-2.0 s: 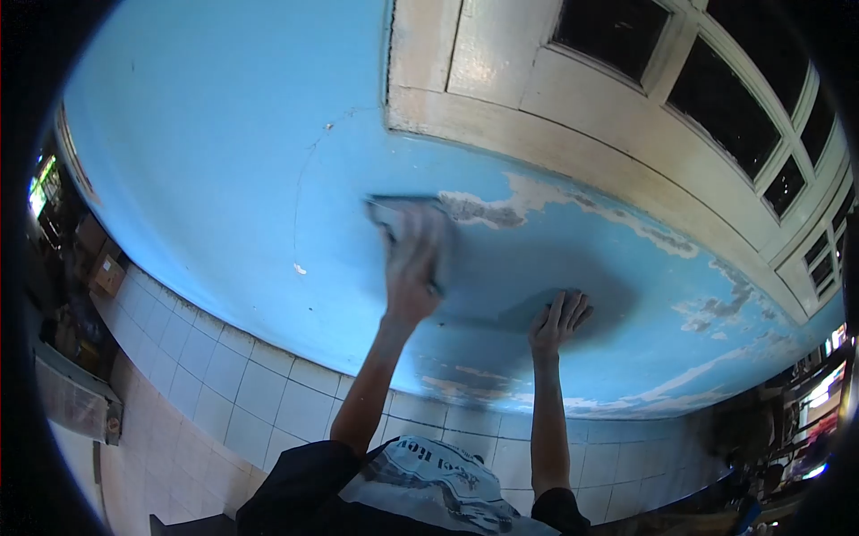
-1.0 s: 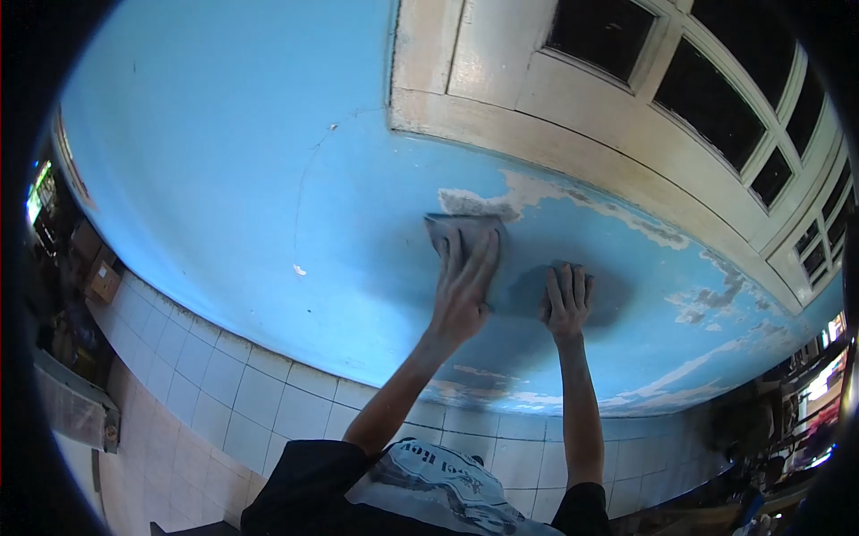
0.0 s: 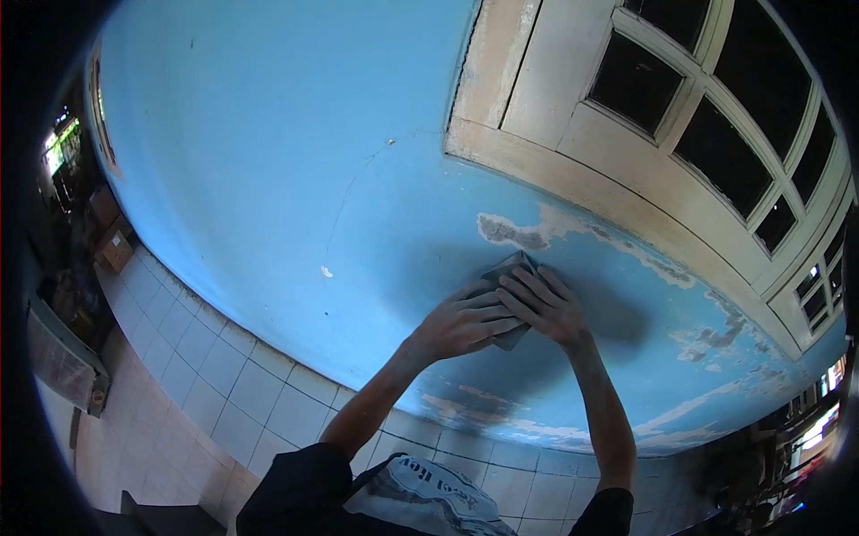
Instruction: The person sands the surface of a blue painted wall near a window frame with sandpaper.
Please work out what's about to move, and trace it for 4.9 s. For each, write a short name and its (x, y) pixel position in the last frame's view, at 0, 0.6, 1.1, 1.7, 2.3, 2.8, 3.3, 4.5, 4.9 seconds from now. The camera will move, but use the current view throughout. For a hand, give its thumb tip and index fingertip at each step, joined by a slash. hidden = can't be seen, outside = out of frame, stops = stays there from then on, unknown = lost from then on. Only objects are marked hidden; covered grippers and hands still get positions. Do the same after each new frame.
folded gray sandpaper: (507, 292) (549, 251) (495, 244) (523, 235) (495, 235) (527, 241) (531, 249) (543, 250) (542, 245)
left hand: (494, 340)/(526, 318) (399, 194)/(442, 176) (484, 101)/(542, 73) (513, 99)/(547, 68) (517, 101)/(548, 69) (516, 104)/(544, 71) (519, 128)/(562, 119) (517, 126)/(561, 119) (458, 107)/(510, 83)
right hand: (519, 307)/(497, 292) (528, 269)/(543, 243) (463, 259)/(463, 217) (478, 242)/(487, 205) (461, 252)/(473, 212) (496, 244)/(516, 215) (491, 239)/(528, 223) (492, 234)/(541, 225) (485, 230)/(531, 213)

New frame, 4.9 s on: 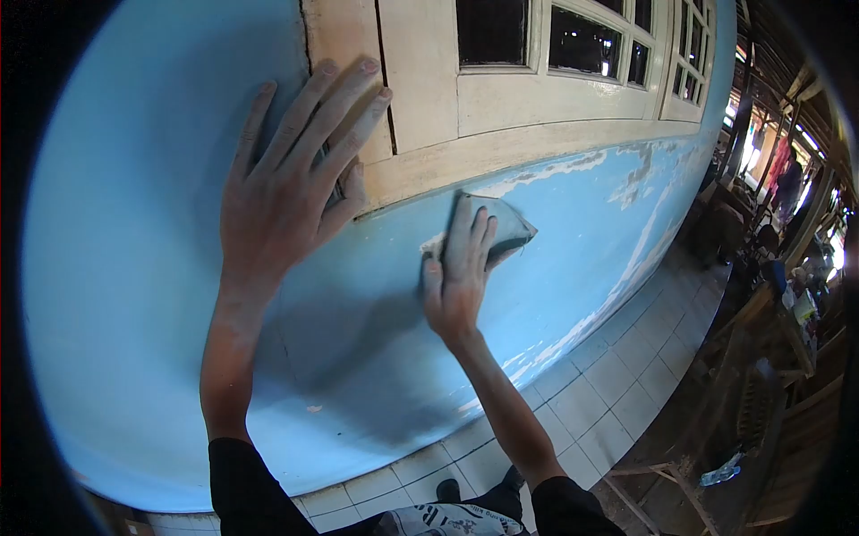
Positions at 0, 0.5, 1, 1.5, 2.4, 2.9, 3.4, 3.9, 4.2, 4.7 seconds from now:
folded gray sandpaper: (491, 228) (435, 298) (440, 246) (425, 297) (476, 245) (476, 257) (436, 256) (448, 255) (466, 246) (430, 252)
left hand: (335, 164)/(383, 99) (340, 162)/(382, 101) (337, 161)/(377, 115) (337, 162)/(377, 114) (337, 164)/(377, 113) (333, 162)/(376, 114) stops
right hand: (432, 257)/(458, 209) (405, 316)/(396, 287) (398, 281)/(392, 243) (374, 336)/(379, 291) (435, 265)/(477, 207) (451, 287)/(450, 229) (435, 289)/(413, 246) (454, 282)/(437, 234) (454, 278)/(438, 229) (409, 290)/(397, 250)

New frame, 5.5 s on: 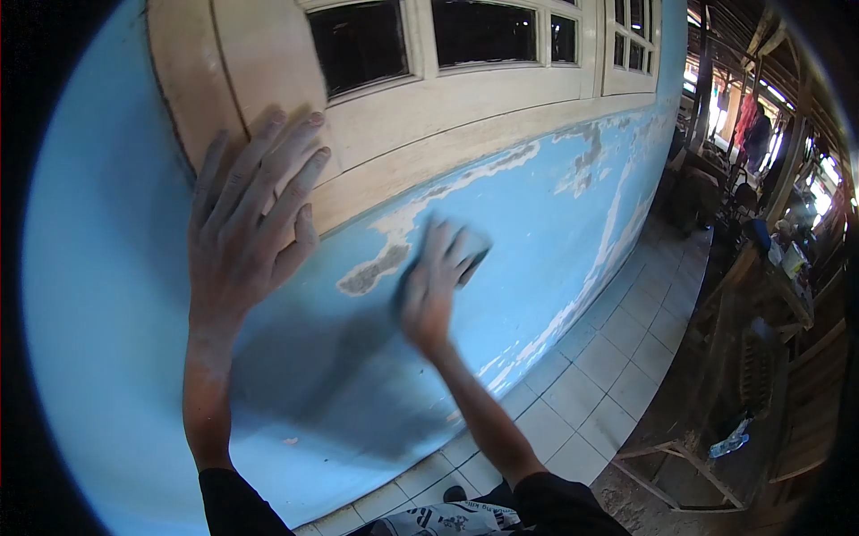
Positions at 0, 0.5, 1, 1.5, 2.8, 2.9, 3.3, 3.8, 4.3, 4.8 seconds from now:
folded gray sandpaper: (451, 255) (463, 257) (520, 200) (531, 198) (531, 180) (535, 177) (520, 199) (540, 203) (548, 210) (570, 211)
left hand: (284, 200)/(319, 154) (335, 186)/(379, 150) (330, 188)/(373, 151) (332, 189)/(372, 149) (339, 190)/(370, 157) (338, 192)/(370, 160) (335, 192)/(371, 160) (335, 197)/(366, 169) (338, 208)/(366, 174) (351, 213)/(375, 181)
right hand: (419, 266)/(436, 226) (437, 276)/(440, 237) (488, 220)/(513, 175) (507, 201)/(534, 165) (517, 181)/(544, 158) (516, 183)/(543, 159) (510, 193)/(536, 164) (515, 220)/(533, 194) (520, 225)/(539, 183) (544, 219)/(555, 184)

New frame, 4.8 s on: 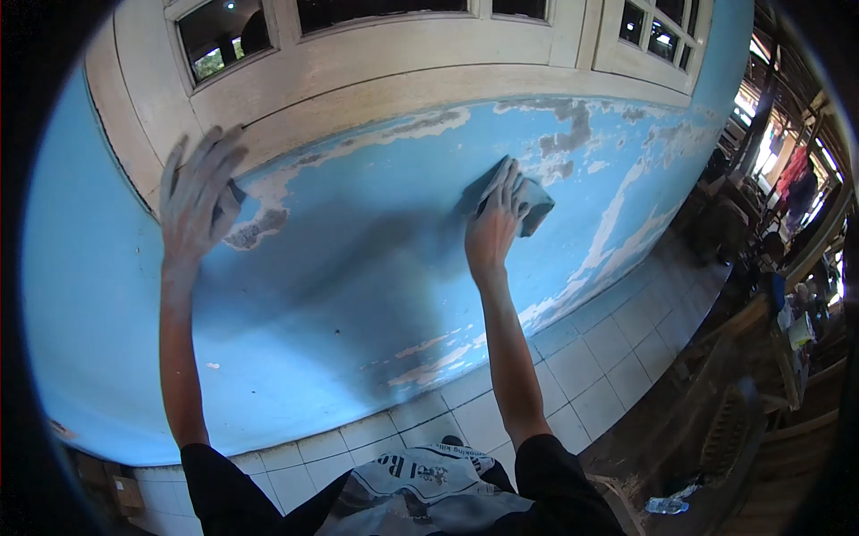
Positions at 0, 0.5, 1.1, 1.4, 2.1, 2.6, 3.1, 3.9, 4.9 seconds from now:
folded gray sandpaper: (515, 198) (418, 194) (455, 191) (478, 197) (365, 226) (337, 226) (319, 229) (310, 228) (309, 234)
left hand: (221, 179)/(238, 151) (237, 197)/(238, 165) (227, 193)/(233, 168) (223, 224)/(219, 186) (236, 230)/(224, 192) (220, 249)/(222, 214) (226, 247)/(229, 219) (228, 251)/(233, 223) (229, 251)/(235, 225)
right hand: (481, 201)/(501, 163) (407, 221)/(388, 181) (418, 223)/(402, 182) (447, 227)/(435, 185) (327, 249)/(322, 216) (302, 247)/(300, 215) (294, 237)/(298, 204) (287, 236)/(289, 204) (293, 237)/(298, 206)

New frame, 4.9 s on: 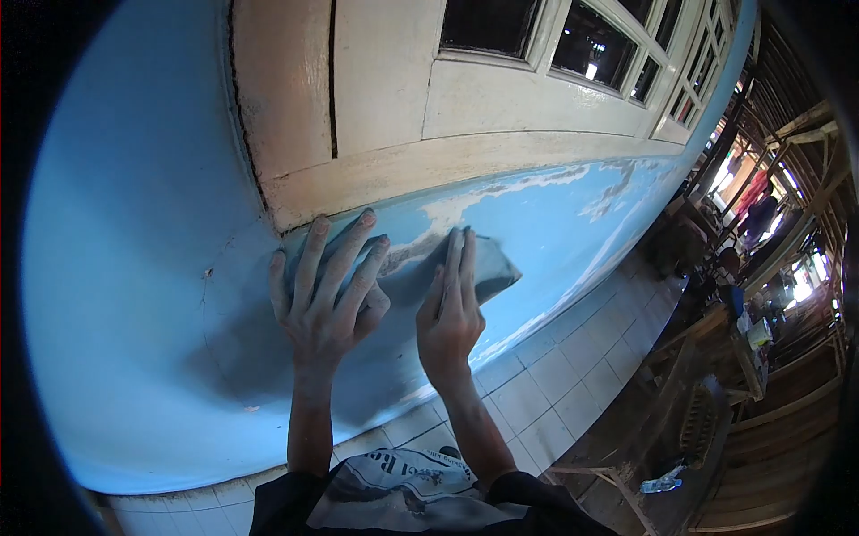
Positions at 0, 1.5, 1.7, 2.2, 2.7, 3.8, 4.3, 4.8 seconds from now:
folded gray sandpaper: (479, 267) (501, 250) (497, 255) (503, 248) (542, 241) (566, 208) (561, 197) (556, 199)
left hand: (359, 278)/(380, 246) (360, 280)/(378, 255) (360, 279)/(377, 254) (358, 282)/(377, 255) (348, 272)/(372, 253) (399, 265)/(380, 242) stops
right hand: (448, 266)/(465, 234) (457, 273)/(469, 231) (456, 273)/(469, 231) (466, 264)/(480, 223) (512, 262)/(525, 220) (537, 226)/(528, 209) (531, 221)/(526, 204) (512, 224)/(505, 206)

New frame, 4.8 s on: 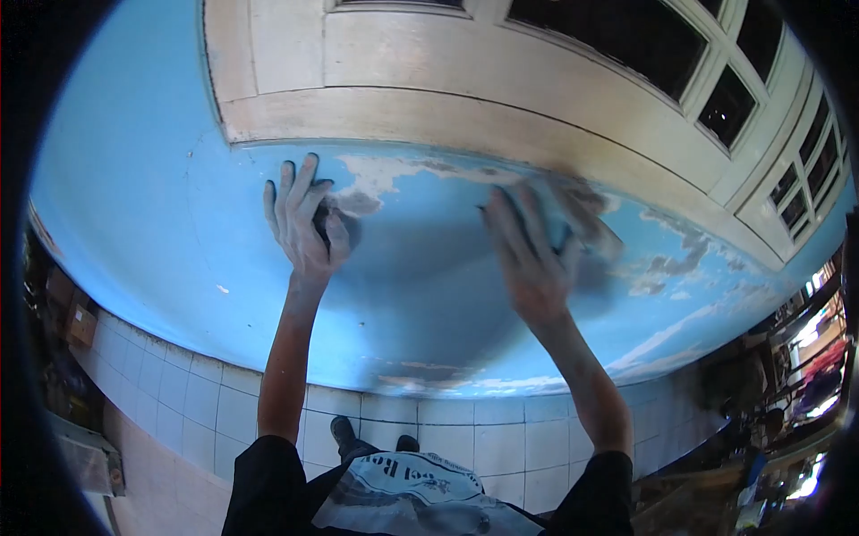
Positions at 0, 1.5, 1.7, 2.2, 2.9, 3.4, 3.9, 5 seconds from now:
folded gray sandpaper: (556, 222) (612, 284) (637, 280) (644, 281) (625, 275) (584, 275) (593, 284) (585, 285)
left hand: (332, 209)/(321, 181) (369, 235)/(364, 206) (427, 263)/(425, 232) (449, 265)/(424, 221) (454, 266)/(429, 221) (454, 265)/(428, 222) (458, 237)/(432, 188) (435, 252)/(413, 202)
right hand: (486, 230)/(481, 204) (587, 299)/(583, 270) (602, 291)/(597, 272) (607, 284)/(602, 267) (591, 284)/(591, 269) (564, 304)/(569, 275) (594, 303)/(589, 282) (568, 307)/(581, 282)

